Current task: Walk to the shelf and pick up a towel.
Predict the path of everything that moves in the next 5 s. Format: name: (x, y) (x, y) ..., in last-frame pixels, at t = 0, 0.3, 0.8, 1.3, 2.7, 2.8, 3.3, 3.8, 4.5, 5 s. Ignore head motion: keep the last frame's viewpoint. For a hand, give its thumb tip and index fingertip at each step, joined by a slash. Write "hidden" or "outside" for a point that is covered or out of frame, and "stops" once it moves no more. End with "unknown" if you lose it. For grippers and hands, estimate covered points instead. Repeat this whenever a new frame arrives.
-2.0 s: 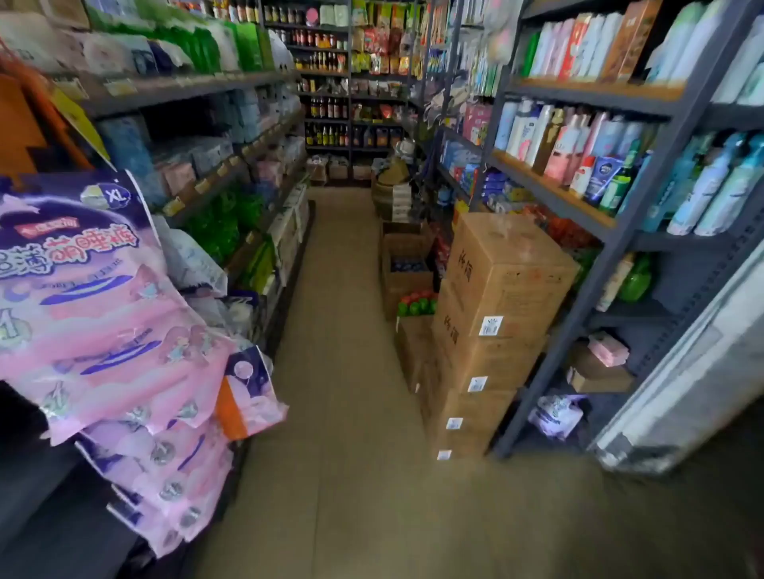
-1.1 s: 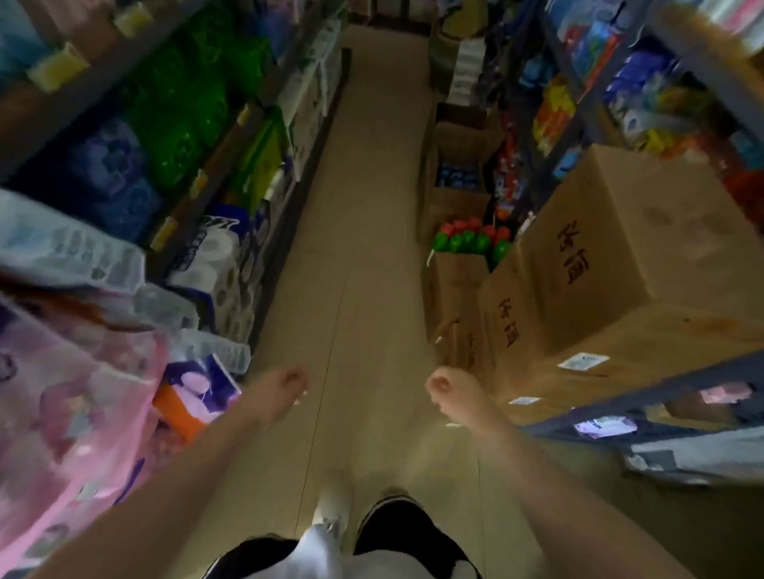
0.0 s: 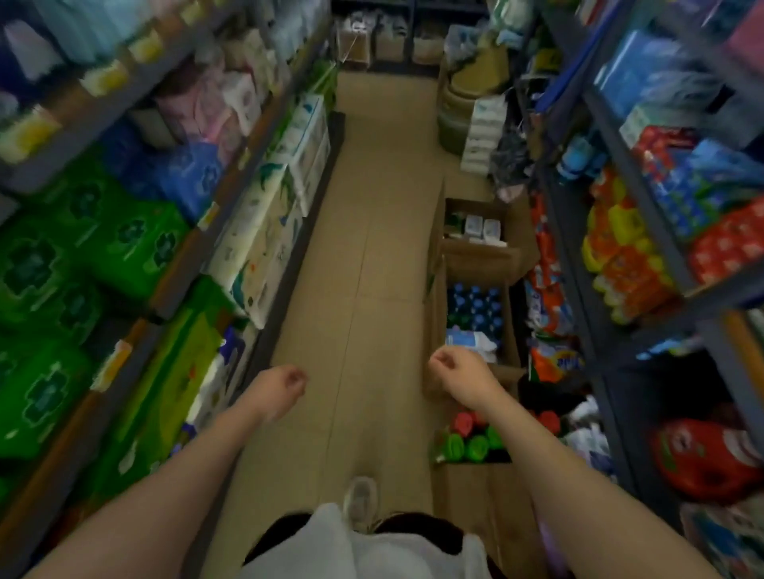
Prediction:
left hand: (302, 379)/(304, 381) (364, 236)/(366, 239) (378, 135)/(379, 140) (384, 58)/(384, 63) outside outside outside outside outside outside
right hand: (430, 362)/(429, 370) (463, 275)/(462, 283) (454, 132)/(452, 136) (441, 78)/(443, 86) outside outside outside outside outside outside

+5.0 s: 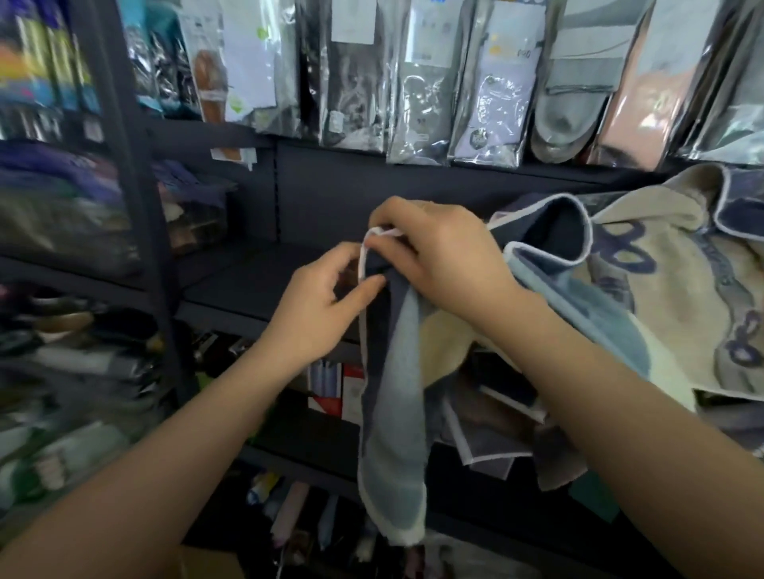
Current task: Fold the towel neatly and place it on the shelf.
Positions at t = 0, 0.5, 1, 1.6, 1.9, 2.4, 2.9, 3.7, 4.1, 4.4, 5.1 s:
blue and cream striped towel: (466, 328) (133, 509) outside outside outside outside outside outside outside outside outside
left hand: (389, 275)/(394, 258) (141, 400)/(124, 430) (74, 476)/(79, 450) outside (3, 535)/outside (75, 518)/(75, 536) (48, 497)/(41, 517) (72, 540)/(61, 549) (42, 507)/(66, 493) (57, 516)/(101, 500) (55, 503)/(99, 495)
right hand: (369, 228)/(376, 225) (221, 295)/(230, 302) (64, 443)/(47, 465) (122, 529)/(127, 536) (144, 564)/(160, 571) (113, 537)/(136, 540) (177, 488)/(169, 481) (122, 510)/(103, 517) (69, 540)/(63, 507) (103, 508)/(96, 503) (74, 504)/(77, 512)

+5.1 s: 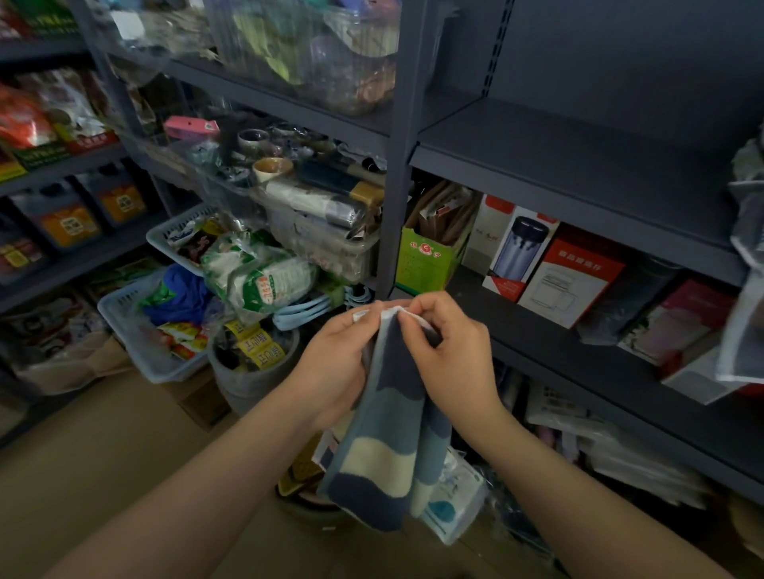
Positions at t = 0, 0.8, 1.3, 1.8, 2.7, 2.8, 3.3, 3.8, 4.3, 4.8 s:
blue and cream striped towel: (388, 427) (365, 416) (408, 444) (353, 444) (388, 436) (385, 444) (391, 392) (370, 437) (384, 412) (354, 396)
left hand: (382, 305)/(417, 307) (392, 324)/(424, 322) (367, 349)/(370, 355) (376, 345)/(337, 358) (391, 346)/(378, 356) (410, 340)/(403, 349) (374, 333)/(380, 332) (388, 325)/(392, 325) (409, 323)/(416, 321) (339, 285)/(350, 288)
right hand: (401, 309)/(404, 317) (394, 354)/(401, 339) (376, 367)/(394, 376) (412, 461)/(431, 448) (426, 349)/(421, 320) (411, 346)/(397, 309) (428, 329)/(418, 318) (398, 353)/(393, 349) (393, 328)/(410, 342) (403, 396)/(416, 386)

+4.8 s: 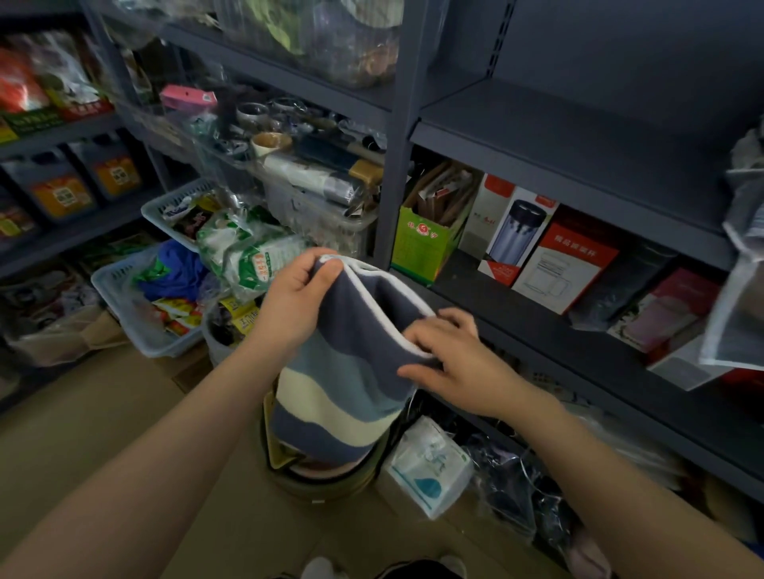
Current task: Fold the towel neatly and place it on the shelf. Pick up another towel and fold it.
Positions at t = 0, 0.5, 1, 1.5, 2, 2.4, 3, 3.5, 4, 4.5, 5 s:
blue and cream striped towel: (346, 364) (389, 365) (472, 269) (520, 133) (516, 153) (486, 138) (497, 120) (491, 123) (501, 111) stops
left hand: (335, 256)/(346, 258) (327, 268)/(340, 271) (414, 138)/(428, 148) outside (516, 99)/(507, 102) (475, 100)/(463, 73) (416, 135)/(420, 130) (543, 137)/(504, 101) (555, 97)/(528, 96) (704, 117)/(714, 118) outside
right hand: (394, 365)/(407, 356) (436, 327)/(447, 320) (542, 192)/(569, 176) outside (599, 67)/(587, 66) (564, 79)/(596, 65) (530, 107)/(537, 107) (524, 112)/(529, 92) (567, 95)/(576, 77) outside outside

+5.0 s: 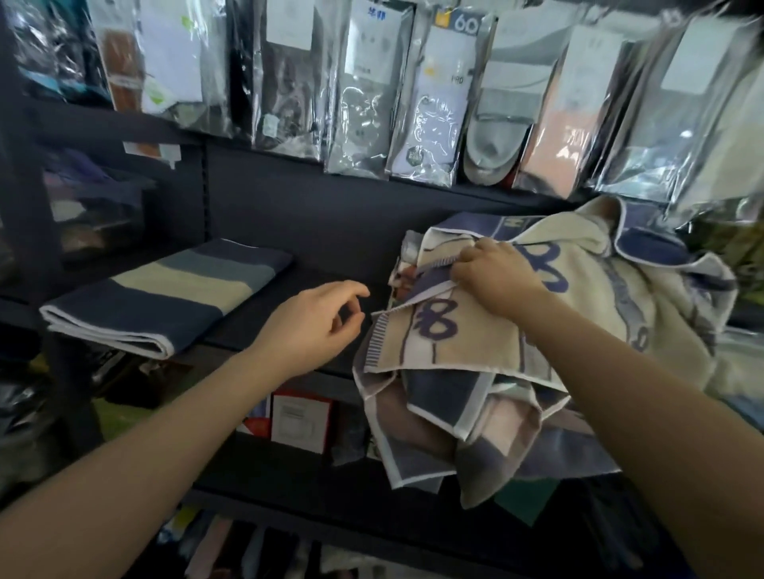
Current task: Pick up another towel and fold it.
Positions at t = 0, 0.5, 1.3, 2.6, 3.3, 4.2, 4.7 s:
beige and purple Hello towel with bows: (573, 304) (559, 300) (577, 305) outside outside outside outside
left hand: (366, 311)/(373, 287) (418, 264)/(420, 262) (447, 288)/(433, 286) outside (26, 536)/(47, 547) outside (19, 525)/(47, 497)
right hand: (459, 277)/(447, 271) (465, 254)/(464, 253) (462, 293)/(454, 255) (106, 480)/(122, 481) (194, 464)/(185, 497) (54, 578)/outside (131, 531)/(135, 522)

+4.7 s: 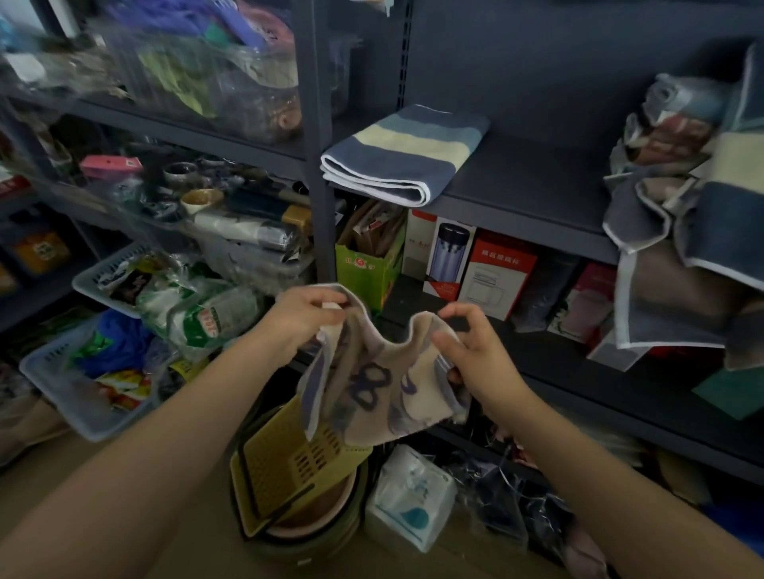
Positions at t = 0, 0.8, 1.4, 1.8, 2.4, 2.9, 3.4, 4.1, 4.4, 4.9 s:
beige and purple Hello towel with bows: (380, 376) (381, 402) (407, 434) (376, 385) (386, 386) (399, 320) (456, 181) (475, 209) (467, 207) (481, 193)
left hand: (343, 314)/(349, 301) (393, 287)/(407, 300) (411, 315)/(421, 320) (383, 269)/(401, 274) (339, 228)/(349, 229) (299, 197)/(306, 199) outside (385, 115)/(375, 97) (360, 170)/(346, 179) (395, 166)/(408, 175)
right hand: (431, 328)/(435, 322) (395, 311)/(384, 311) (387, 319)/(414, 321) (408, 330)/(411, 276) (404, 355)/(417, 352) (487, 298)/(492, 307) (590, 66)/(588, 74) (418, 122)/(404, 123) (379, 142)/(349, 146) (429, 133)/(418, 146)

